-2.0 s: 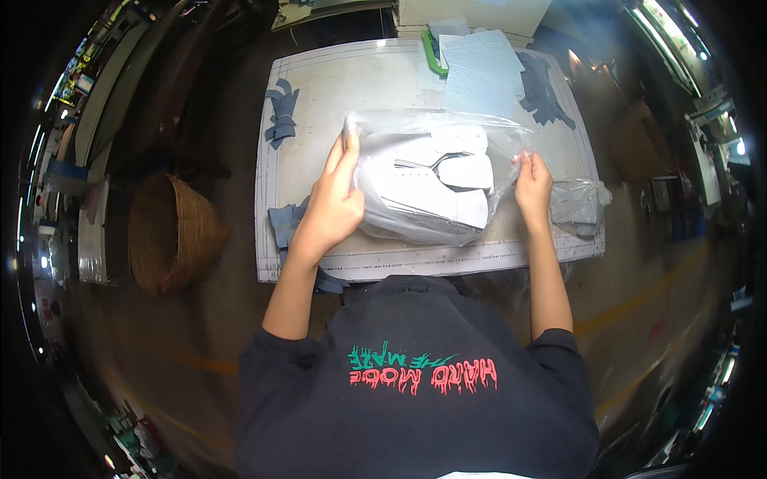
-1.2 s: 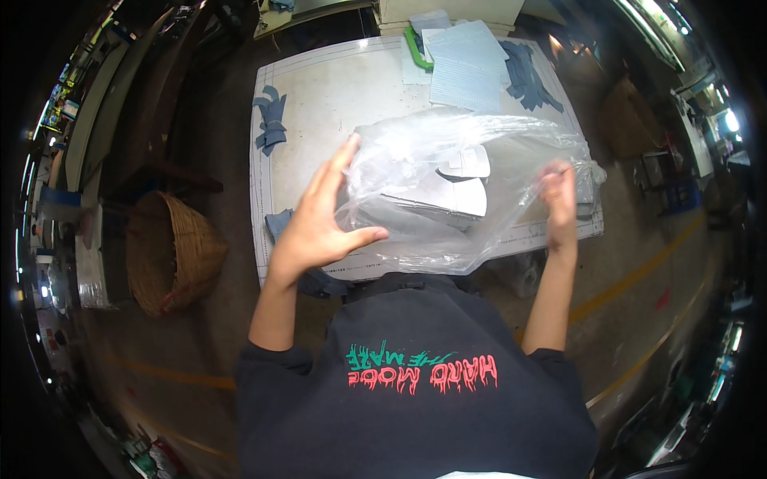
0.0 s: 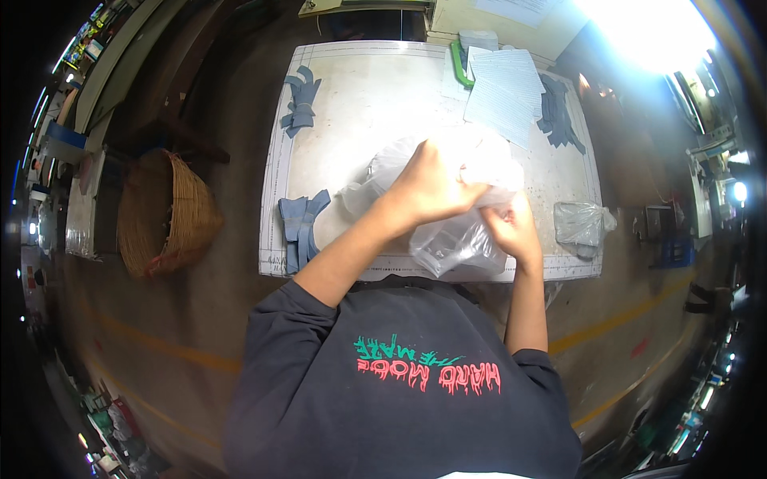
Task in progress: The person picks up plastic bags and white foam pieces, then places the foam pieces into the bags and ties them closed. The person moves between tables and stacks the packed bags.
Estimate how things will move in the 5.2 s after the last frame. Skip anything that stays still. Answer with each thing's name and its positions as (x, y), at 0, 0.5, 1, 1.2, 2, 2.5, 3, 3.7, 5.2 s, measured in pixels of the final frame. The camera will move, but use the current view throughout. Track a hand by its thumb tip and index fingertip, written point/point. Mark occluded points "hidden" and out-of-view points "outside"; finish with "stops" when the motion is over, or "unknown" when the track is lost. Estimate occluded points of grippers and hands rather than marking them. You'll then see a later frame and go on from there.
clear plastic bag of white foam pieces: (437, 198) (453, 191) (441, 198) (438, 193) (441, 186) (447, 181) (447, 187) (496, 203) (456, 199)
left hand: (492, 177)/(498, 149) (379, 126)/(423, 129) (441, 165)/(445, 140) (459, 180)/(475, 150) (457, 194)/(455, 143) (457, 160)/(464, 169) (438, 131)/(433, 142) (459, 168)/(462, 184) (440, 186)/(443, 178)
right hand: (478, 207)/(487, 168) (542, 172)/(532, 172) (470, 172)/(464, 168) (459, 184)/(456, 170) (468, 195)/(462, 180) (469, 183)/(482, 187) (470, 264)/(482, 275) (477, 200)/(480, 176) (561, 267)/(564, 265)

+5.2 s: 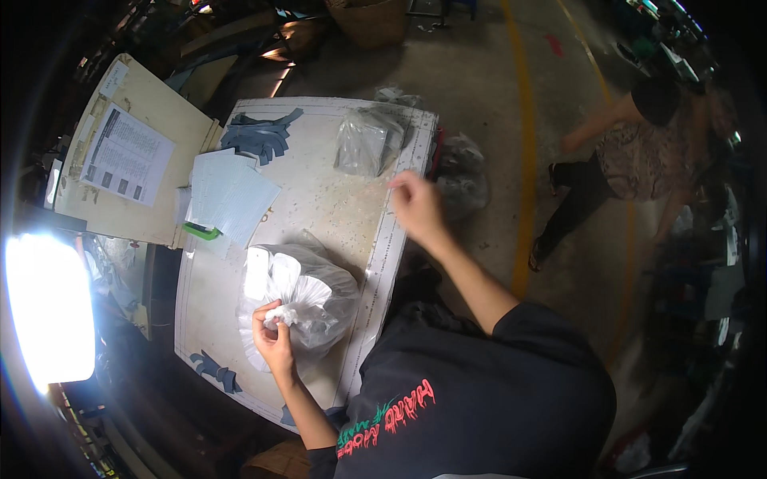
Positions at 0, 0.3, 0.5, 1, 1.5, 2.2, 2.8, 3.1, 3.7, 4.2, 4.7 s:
clear plastic bag of white foam pieces: (297, 302) (299, 303) (298, 297) (296, 302) (298, 301) (299, 303) (295, 311) (288, 304) (294, 288) (292, 290) (300, 268)
left hand: (282, 316)/(276, 311) (273, 313)/(266, 314) (276, 313)/(264, 309) (278, 311)/(276, 302) (253, 302)/(267, 300) (252, 296)/(266, 298) (246, 355)/(249, 344) (258, 362)/(261, 352) (304, 360)/(302, 354) (297, 360)/(302, 352) (260, 332)/(265, 337)
right hand: (394, 193)/(392, 189) (462, 204)/(462, 199) (409, 218)/(408, 232) (285, 321)/(284, 298) (283, 319)/(297, 307) (321, 344)/(331, 340) (334, 347)/(342, 341) (320, 303)/(320, 295) (343, 358)/(360, 336) (346, 352)/(350, 348) (288, 293)/(306, 292)

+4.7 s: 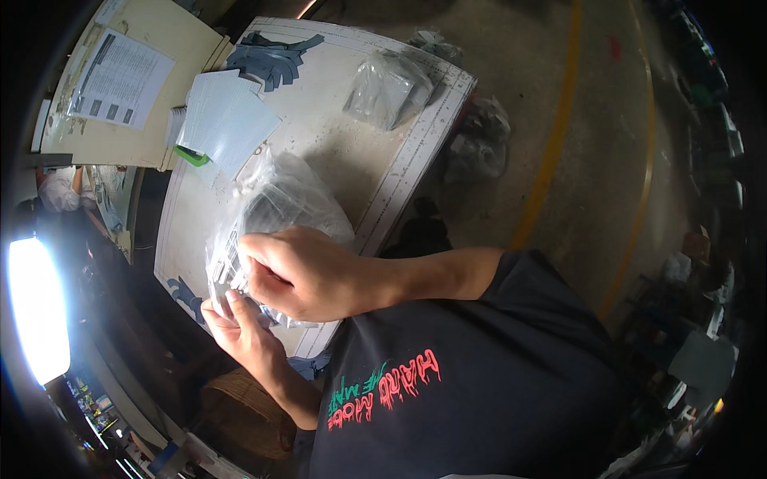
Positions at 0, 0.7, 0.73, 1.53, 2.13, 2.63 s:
clear plastic bag of white foam pieces: (276, 234) (333, 233) (334, 233) (345, 233) (339, 235) (337, 234)
left hand: (228, 294)/(232, 299) (269, 310)/(268, 291) (269, 312)/(267, 293) (304, 307)/(303, 292) (304, 309)/(281, 303) (316, 312)/(303, 305)
right hand: (255, 272)/(275, 271) (280, 285)/(268, 265) (278, 281)/(265, 258) (313, 281)/(315, 274) (276, 276)/(285, 264) (286, 287)/(292, 272)

